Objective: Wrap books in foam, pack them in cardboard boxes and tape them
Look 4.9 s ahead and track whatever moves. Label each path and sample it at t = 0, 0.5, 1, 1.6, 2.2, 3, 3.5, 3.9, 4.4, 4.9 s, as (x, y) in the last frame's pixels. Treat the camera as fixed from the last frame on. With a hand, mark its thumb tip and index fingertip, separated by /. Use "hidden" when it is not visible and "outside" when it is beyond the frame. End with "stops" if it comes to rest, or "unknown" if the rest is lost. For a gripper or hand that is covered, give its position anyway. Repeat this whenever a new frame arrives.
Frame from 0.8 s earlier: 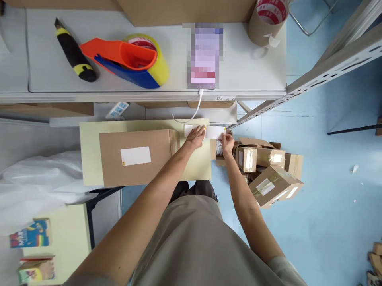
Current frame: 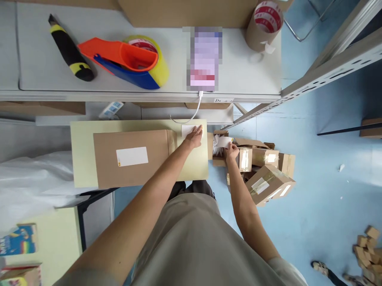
white adhesive label: (224, 142) (205, 155) (151, 186) (19, 206) (39, 203) (151, 171) (141, 171) (157, 173) (186, 43) (190, 49)
white label backing paper: hidden hidden hidden hidden hidden (126, 151) (123, 166) (131, 165) (164, 171) (196, 167)
left hand: (198, 144)/(203, 130) (190, 168)/(190, 165) (130, 222)/(132, 219) (19, 224)/(36, 222) (39, 208)/(47, 211) (111, 163)/(114, 164) (119, 172)/(120, 177) (129, 168)/(127, 177) (159, 173)/(157, 182) (191, 167)/(187, 174)
right hand: (232, 138)/(227, 145) (221, 154)/(221, 161) (176, 178)/(186, 183) (31, 214)/(46, 206) (36, 210)/(41, 213) (152, 176)/(161, 180) (147, 177)/(156, 177) (163, 175)/(175, 173) (172, 19)/(193, 47) (205, 15)/(216, 53)

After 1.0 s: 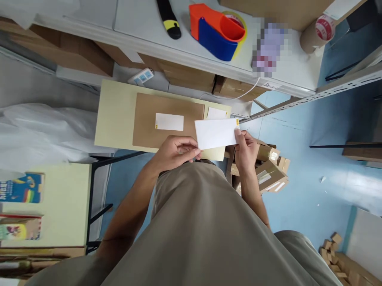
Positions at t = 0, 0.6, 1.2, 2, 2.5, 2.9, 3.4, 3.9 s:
white adhesive label: (217, 133) (110, 125) (122, 128) (214, 123) (206, 122) (230, 120) (287, 26) (275, 33)
white label backing paper: hidden hidden hidden (169, 113) (177, 121) (194, 117) (220, 127) (238, 134)
left hand: (205, 153)/(198, 155) (111, 138)/(118, 143) (121, 133)/(123, 138) (155, 120)/(157, 123) (174, 125)/(172, 130) (193, 119)/(188, 127) (217, 128)/(212, 135) (236, 132)/(229, 138)
right hand: (238, 129)/(234, 141) (126, 131)/(131, 130) (125, 130)/(125, 136) (219, 125)/(219, 133) (215, 125)/(215, 130) (241, 119)/(239, 125) (295, 7)/(285, 31) (301, 11)/(287, 42)

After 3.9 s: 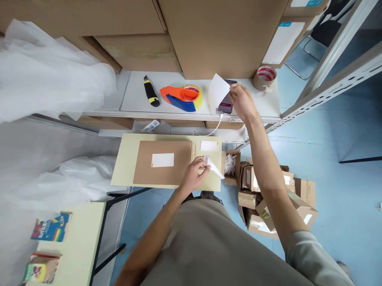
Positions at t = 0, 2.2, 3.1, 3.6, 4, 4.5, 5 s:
white adhesive label: (218, 91) (254, 130) (188, 155) (151, 165) (141, 167) (161, 168) (169, 161)
white label backing paper: (213, 167) (239, 158) hidden hidden hidden hidden hidden
left hand: (210, 166)/(206, 172) (243, 162)/(243, 165) (182, 155)/(180, 157) (131, 166)/(132, 169) (116, 168)/(120, 171) (145, 167)/(146, 169) (154, 160)/(157, 164)
right hand: (228, 76)/(232, 92) (264, 131)/(267, 132) (184, 165)/(186, 164) (162, 167)/(168, 166) (144, 170)/(150, 173) (162, 168)/(169, 173) (175, 161)/(176, 166)

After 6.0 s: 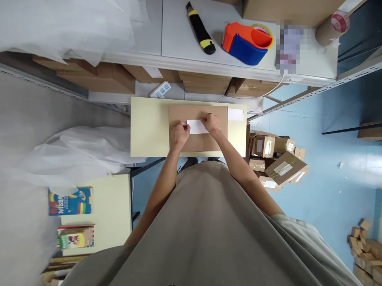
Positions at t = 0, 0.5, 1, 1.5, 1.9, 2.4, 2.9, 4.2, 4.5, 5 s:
flat brown cardboard box: (198, 127) (198, 127) (198, 127) (198, 127) (198, 127) (198, 127) (198, 128) (219, 152) (256, 169) (305, 204)
white adhesive label: (198, 126) (195, 127) (196, 127) (199, 125) (197, 126) (198, 126) (200, 114) (221, 135) (252, 150) (298, 183)
left hand: (187, 125)/(188, 127) (188, 129)/(188, 132) (187, 134)/(189, 135) (187, 134)/(188, 134) (187, 133)/(188, 133) (163, 143)/(168, 144) (166, 141)/(167, 135) (197, 155)/(188, 152) (237, 174)/(225, 169) (283, 208)/(272, 198)
right hand: (203, 121)/(204, 121) (189, 120)/(195, 123) (189, 127)/(195, 125) (188, 132)/(194, 129) (190, 124)/(194, 133) (232, 146)/(230, 146) (228, 144)/(229, 137) (252, 165)/(251, 152) (284, 175)/(280, 163) (330, 214)/(321, 206)

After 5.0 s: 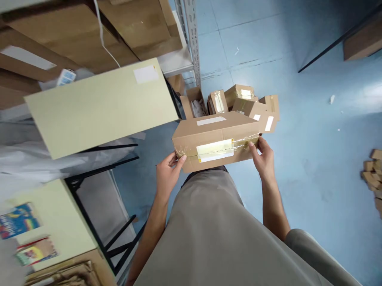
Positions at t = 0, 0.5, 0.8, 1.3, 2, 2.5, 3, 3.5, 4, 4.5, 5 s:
flat brown cardboard box: (216, 141) (272, 174) (304, 160) (366, 136) (329, 134) (266, 141) (266, 141) (266, 141) hidden hidden hidden
white adhesive label: (211, 121) (264, 156) (296, 144) (354, 122) (317, 128) (293, 133) hidden hidden hidden hidden hidden
left hand: (186, 155)/(184, 150) (242, 185)/(239, 184) (275, 177)/(272, 178) (340, 154)/(334, 157) (330, 156)/(326, 157) (318, 151)/(311, 152) (280, 145)/(277, 141) (223, 182)/(219, 179) (150, 241)/(145, 236) (58, 277)/(57, 271) outside
right hand: (251, 142)/(250, 139) (309, 173)/(308, 170) (342, 160)/(342, 153) outside (344, 117)/(342, 114) (306, 123)/(303, 119) (300, 133)/(295, 133) (250, 157)/(243, 152) (153, 201)/(155, 192) (10, 249)/(32, 236) outside

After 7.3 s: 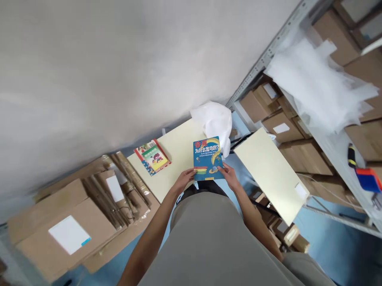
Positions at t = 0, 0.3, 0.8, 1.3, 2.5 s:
blue picture book: (208, 158) (235, 163) (267, 163) (301, 166) (310, 170)
left hand: (198, 170)/(201, 170) (223, 166)/(223, 169) (266, 165)/(258, 168) (308, 169)/(294, 168) (314, 166)/(301, 166)
right hand: (218, 166)/(215, 160) (246, 176)/(241, 169) (284, 179)/(273, 171) (322, 182)/(306, 174) (330, 180)/(312, 175)

